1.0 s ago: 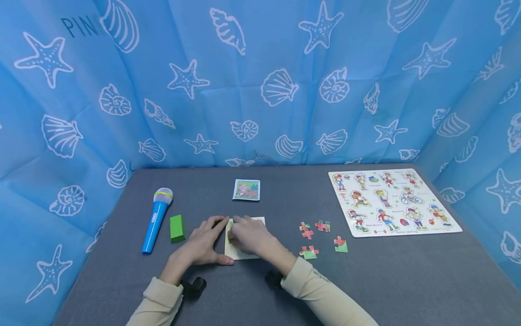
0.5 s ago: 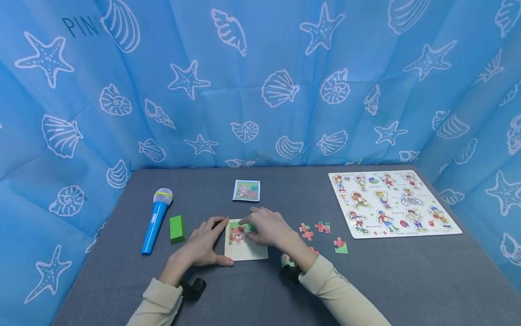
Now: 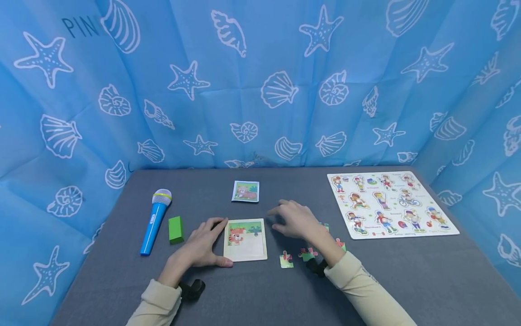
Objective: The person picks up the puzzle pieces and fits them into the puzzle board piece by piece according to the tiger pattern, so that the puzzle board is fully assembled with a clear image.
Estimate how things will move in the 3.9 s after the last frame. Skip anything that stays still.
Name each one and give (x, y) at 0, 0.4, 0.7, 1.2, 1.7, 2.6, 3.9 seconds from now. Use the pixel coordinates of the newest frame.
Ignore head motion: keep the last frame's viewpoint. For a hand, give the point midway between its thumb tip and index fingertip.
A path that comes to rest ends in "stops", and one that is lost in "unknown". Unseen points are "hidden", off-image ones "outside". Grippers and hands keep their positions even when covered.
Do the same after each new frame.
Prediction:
orange tiger jigsaw piece: (305, 234) (305, 234) (305, 234) (304, 230) (305, 228) (294, 224) (268, 233)
right hand: (274, 222) (294, 219) (301, 223) (304, 233) (304, 232) (293, 229) (267, 237)

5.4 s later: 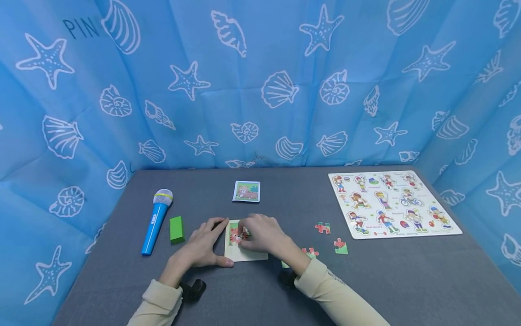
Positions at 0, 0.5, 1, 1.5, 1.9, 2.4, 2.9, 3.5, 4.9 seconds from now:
right hand: (245, 239) (244, 239) (245, 242) (245, 245) (246, 246) (248, 243) (269, 234) (308, 226) (321, 226)

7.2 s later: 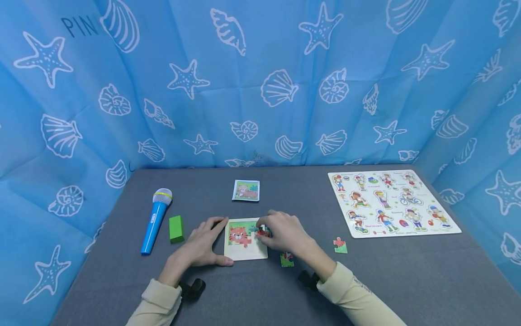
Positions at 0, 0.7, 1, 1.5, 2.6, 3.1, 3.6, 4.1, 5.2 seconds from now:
orange and teal jigsaw piece: (263, 232) (256, 236) stops
right hand: (261, 234) (255, 240) (253, 239) (254, 241) (256, 243) (257, 239) (261, 239) (282, 233) (285, 260)

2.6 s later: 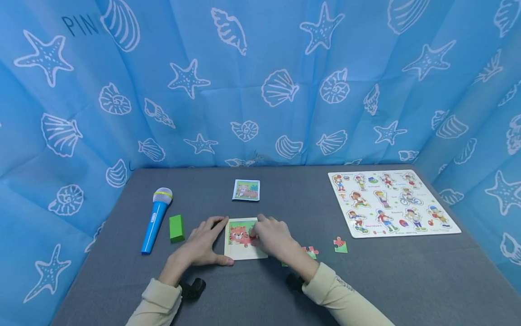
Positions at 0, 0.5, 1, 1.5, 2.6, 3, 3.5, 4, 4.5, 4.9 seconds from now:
right hand: (256, 242) (258, 238) (261, 238) (282, 233) (286, 260) stops

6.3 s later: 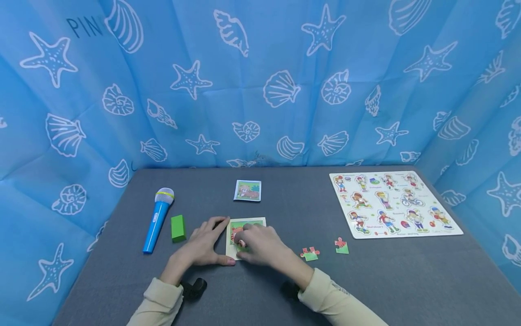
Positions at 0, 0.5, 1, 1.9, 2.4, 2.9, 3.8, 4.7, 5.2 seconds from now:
right hand: (242, 250) (239, 251) (239, 252) (240, 251) (239, 251) (240, 249) (241, 252) (255, 244) (285, 239)

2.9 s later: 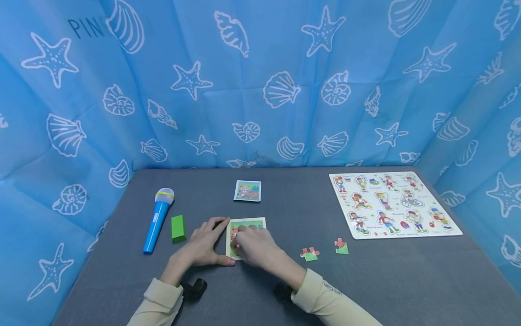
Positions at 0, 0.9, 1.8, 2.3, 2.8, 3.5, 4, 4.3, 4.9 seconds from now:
right hand: (240, 250) (241, 252) (255, 244) (285, 239) (310, 241) (310, 257) (308, 258) (308, 258) (306, 252)

